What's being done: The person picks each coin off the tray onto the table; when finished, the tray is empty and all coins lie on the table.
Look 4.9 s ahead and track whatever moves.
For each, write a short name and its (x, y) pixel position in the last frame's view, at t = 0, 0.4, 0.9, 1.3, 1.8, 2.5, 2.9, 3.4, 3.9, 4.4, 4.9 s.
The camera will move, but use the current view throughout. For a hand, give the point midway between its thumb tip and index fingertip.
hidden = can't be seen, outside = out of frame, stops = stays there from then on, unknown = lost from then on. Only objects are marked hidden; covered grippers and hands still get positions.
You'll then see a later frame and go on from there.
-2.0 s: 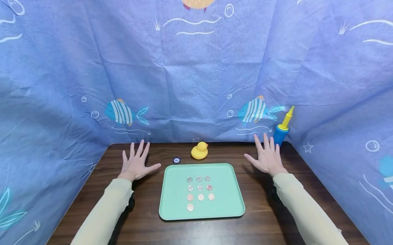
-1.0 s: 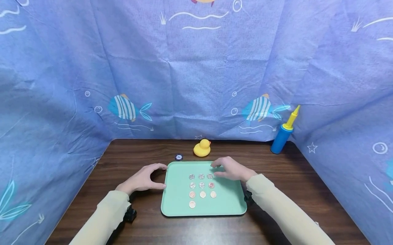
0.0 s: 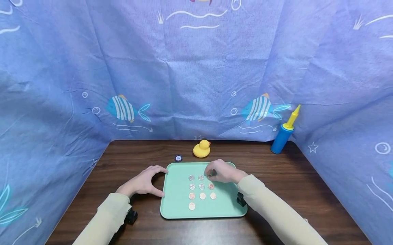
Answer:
silver coin: (209, 177) (208, 177) (208, 177) (210, 176) (218, 174) (240, 168) (243, 170) stops
right hand: (207, 179) (208, 179) (208, 179) (210, 179) (219, 175) (240, 169) (244, 171) (244, 171) (242, 170) (227, 167) (210, 172)

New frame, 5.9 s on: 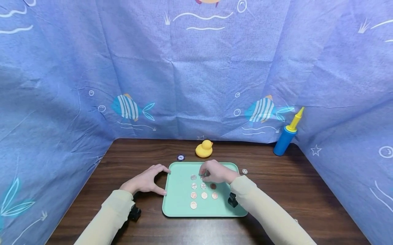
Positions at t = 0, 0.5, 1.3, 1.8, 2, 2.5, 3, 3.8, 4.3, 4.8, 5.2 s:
silver coin: (202, 177) (202, 177) (204, 177) (208, 176) (212, 175) (228, 171) (246, 169) (254, 171) stops
right hand: (201, 179) (200, 179) (202, 179) (209, 177) (213, 176) (228, 171) (245, 168) (254, 172) stops

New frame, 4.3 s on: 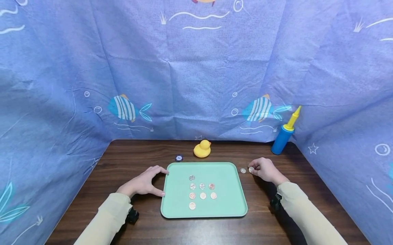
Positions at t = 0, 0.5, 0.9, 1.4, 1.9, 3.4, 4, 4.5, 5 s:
right hand: (251, 171) (250, 172) (250, 172) (250, 172) (233, 165) (189, 180) (188, 180) (188, 183) (191, 183)

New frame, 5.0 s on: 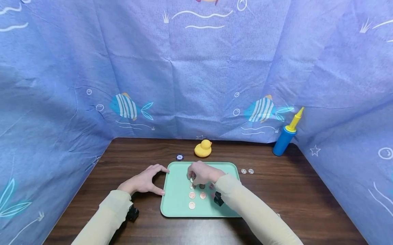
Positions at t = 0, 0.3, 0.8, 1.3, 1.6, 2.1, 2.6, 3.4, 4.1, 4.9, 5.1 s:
silver coin: (192, 180) (192, 180) (196, 179) (214, 174) (225, 171) (245, 169) (256, 170) stops
right hand: (191, 183) (191, 181) (196, 180) (214, 175) (225, 172) (246, 170) (257, 170) (260, 173) (259, 173) (240, 169) (232, 172)

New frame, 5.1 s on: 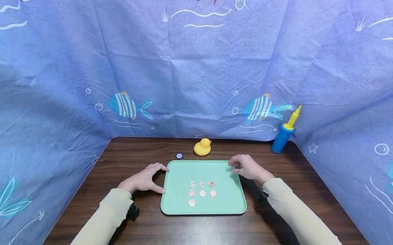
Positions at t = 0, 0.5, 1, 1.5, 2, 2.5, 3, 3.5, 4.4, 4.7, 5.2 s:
copper coin: (211, 184) (211, 184) (211, 184) (210, 183) (210, 184) (211, 182) (213, 182) (223, 180) (246, 170) (247, 175) (245, 177)
right hand: (231, 170) (217, 179) (208, 185) (208, 185) (208, 185) (210, 187) (212, 185) (222, 182) (246, 173) (248, 177) (245, 179)

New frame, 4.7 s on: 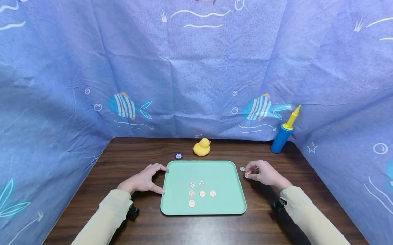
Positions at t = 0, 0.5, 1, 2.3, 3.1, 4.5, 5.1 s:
right hand: (247, 177) (245, 179) (245, 180) (244, 177) (230, 174) (199, 186) (198, 186)

